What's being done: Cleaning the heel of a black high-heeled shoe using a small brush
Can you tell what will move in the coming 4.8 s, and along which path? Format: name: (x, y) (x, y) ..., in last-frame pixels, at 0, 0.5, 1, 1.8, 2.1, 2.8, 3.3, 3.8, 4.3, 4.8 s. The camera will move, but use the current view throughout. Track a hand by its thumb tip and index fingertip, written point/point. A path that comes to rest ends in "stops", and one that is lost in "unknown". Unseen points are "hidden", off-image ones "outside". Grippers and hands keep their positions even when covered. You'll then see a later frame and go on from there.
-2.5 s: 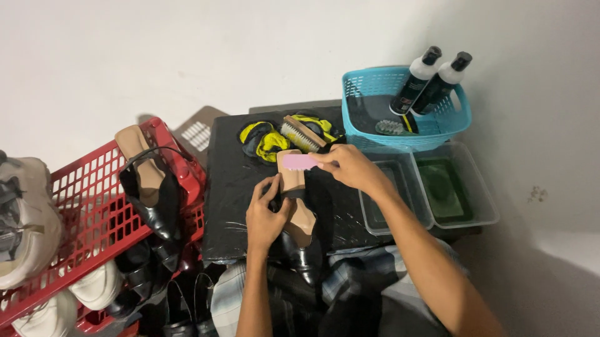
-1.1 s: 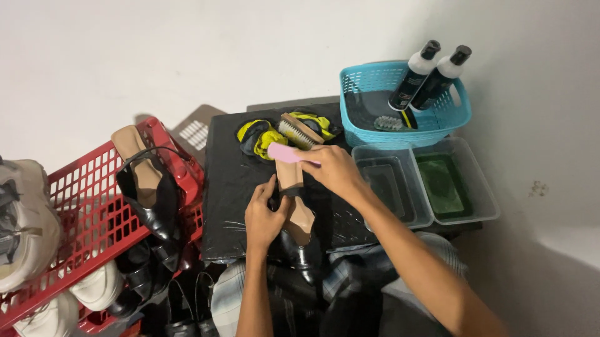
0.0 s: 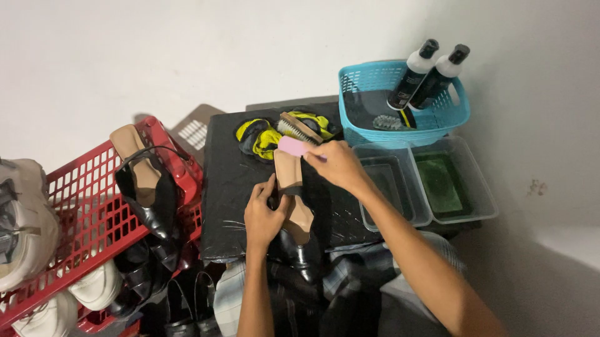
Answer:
small pink brush: (300, 149) (299, 147) (296, 150) (292, 166) (290, 166) (294, 162) (299, 157) (301, 163) (297, 167) (297, 158)
left hand: (287, 197)/(275, 174) (287, 197)/(275, 175) (287, 198)/(274, 174) (285, 197)/(278, 188) stops
right hand: (308, 155)/(305, 149) (305, 157)/(304, 150) (304, 158)/(299, 146) (304, 174)/(300, 164) (302, 171)/(299, 165) (315, 174)/(310, 176) (316, 168)/(315, 162) (319, 170)/(315, 162) (321, 174)/(316, 174) (316, 168)/(315, 165)

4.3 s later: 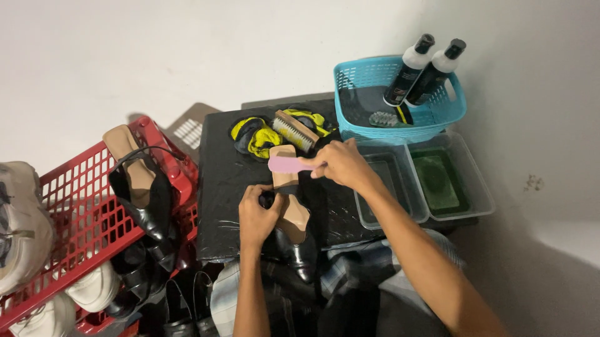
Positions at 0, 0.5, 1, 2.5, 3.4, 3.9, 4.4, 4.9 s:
right hand: (317, 171)/(312, 171) (312, 166)/(310, 162) (301, 172)/(310, 174) (308, 185)/(316, 188) (305, 168)/(296, 152) (304, 169)/(294, 155) (299, 167)/(290, 153) (301, 165)/(295, 153)

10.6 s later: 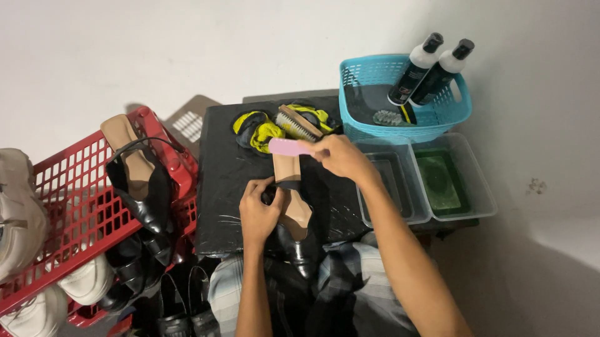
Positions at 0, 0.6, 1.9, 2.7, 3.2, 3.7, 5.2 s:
small pink brush: (292, 148) (292, 147) (291, 148) (292, 150) (292, 146) (289, 156) (291, 161)

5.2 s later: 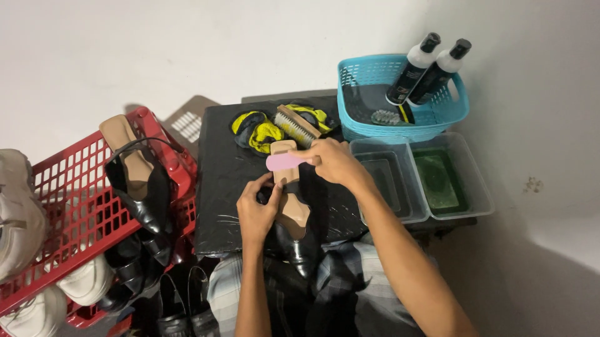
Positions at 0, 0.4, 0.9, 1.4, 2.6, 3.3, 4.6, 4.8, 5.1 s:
small pink brush: (290, 161) (293, 154) (290, 158) (290, 157) (287, 158) (286, 156) (290, 145) (287, 155) (296, 141)
right hand: (311, 159)/(298, 154) (313, 157)/(296, 152) (311, 158)/(294, 154) (308, 158)/(293, 150) (300, 163)/(293, 151) (297, 161)/(294, 153) (298, 156)/(295, 148) (296, 161)/(294, 154) (302, 153)/(302, 144)

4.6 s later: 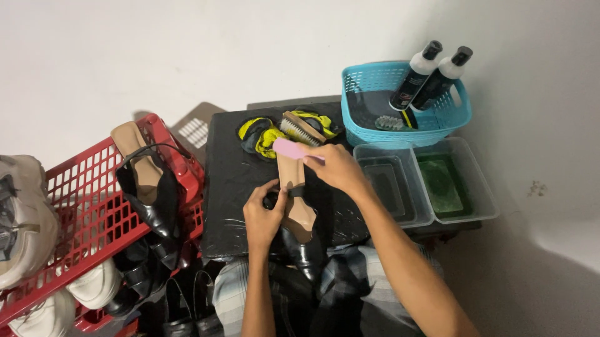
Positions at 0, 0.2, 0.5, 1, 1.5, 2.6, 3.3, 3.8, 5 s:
small pink brush: (295, 151) (293, 161) (302, 147) (296, 157) (301, 161) (303, 164) (301, 164) (298, 164) (298, 160)
right hand: (304, 162)/(301, 155) (302, 167)/(300, 160) (308, 159)/(307, 150) (310, 167)/(302, 156) (313, 164)/(301, 152) (319, 165)/(309, 161) (318, 166)/(306, 160) (313, 167)/(300, 156) (312, 168)/(299, 152)

